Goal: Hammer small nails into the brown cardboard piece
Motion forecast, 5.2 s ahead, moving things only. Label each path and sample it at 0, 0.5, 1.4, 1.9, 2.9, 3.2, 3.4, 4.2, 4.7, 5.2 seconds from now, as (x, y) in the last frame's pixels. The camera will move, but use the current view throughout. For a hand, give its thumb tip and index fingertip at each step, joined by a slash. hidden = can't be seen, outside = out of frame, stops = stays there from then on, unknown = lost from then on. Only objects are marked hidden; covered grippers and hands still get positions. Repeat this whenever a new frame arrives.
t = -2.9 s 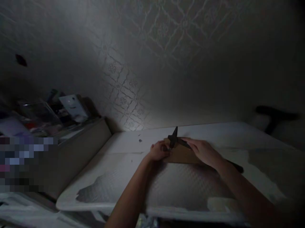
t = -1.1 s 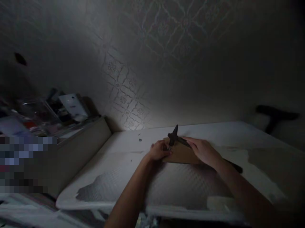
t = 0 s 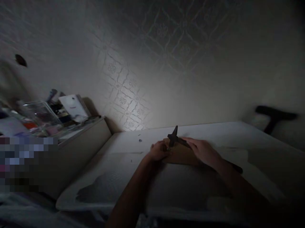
black hammer: (203, 152) (201, 152) (202, 152) (201, 153) (218, 151) (219, 151) (219, 149) (219, 153) stops
left hand: (171, 155)/(169, 149) (172, 155)/(169, 148) (171, 155)/(169, 148) (171, 155)/(169, 148) (173, 153)/(170, 149) (160, 141)/(157, 140) (153, 142)/(147, 138) (146, 144)/(146, 144) stops
right hand: (188, 143)/(179, 139) (188, 144)/(178, 139) (188, 144)/(179, 139) (187, 144)/(178, 140) (203, 144)/(200, 141) (205, 143)/(204, 142) (207, 143)/(206, 142) (194, 141)/(193, 137) (177, 154)/(175, 147) (177, 154)/(174, 147)

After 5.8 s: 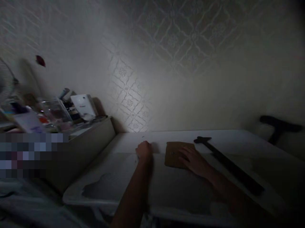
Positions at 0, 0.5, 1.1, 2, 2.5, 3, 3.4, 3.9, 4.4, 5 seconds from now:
black hammer: (222, 158) (222, 158) (222, 158) (222, 158) (222, 158) (222, 158) (222, 158) (222, 158) (225, 158) (215, 149)
left hand: (150, 145)/(149, 146) (172, 145)/(171, 147) (177, 151)/(175, 153) (177, 152)/(176, 153) (177, 153)/(176, 153) (177, 153)/(176, 153) (177, 153)/(176, 154) (177, 153)/(176, 154) (174, 145)/(175, 152) (170, 140)/(174, 151)
right hand: (180, 157)/(177, 151) (180, 157)/(177, 151) (180, 157)/(177, 150) (180, 157)/(177, 151) (180, 157)/(177, 151) (180, 158)/(177, 151) (179, 158)/(177, 150) (180, 158)/(177, 151) (212, 149)/(216, 143) (202, 144)/(199, 138)

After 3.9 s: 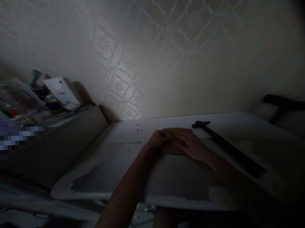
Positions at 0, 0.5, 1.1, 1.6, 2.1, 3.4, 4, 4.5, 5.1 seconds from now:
black hammer: (223, 142) (224, 141) (215, 133) (205, 135) stops
left hand: (173, 140)/(172, 141) (170, 132)/(171, 138) (166, 126)/(170, 137) (164, 125)/(170, 135) (164, 126)/(170, 135) (165, 126)/(170, 135) (170, 137)/(169, 137) unknown
right hand: (176, 144)/(173, 137) (210, 133)/(215, 127) (200, 129)/(197, 122) (191, 136)/(185, 129) stops

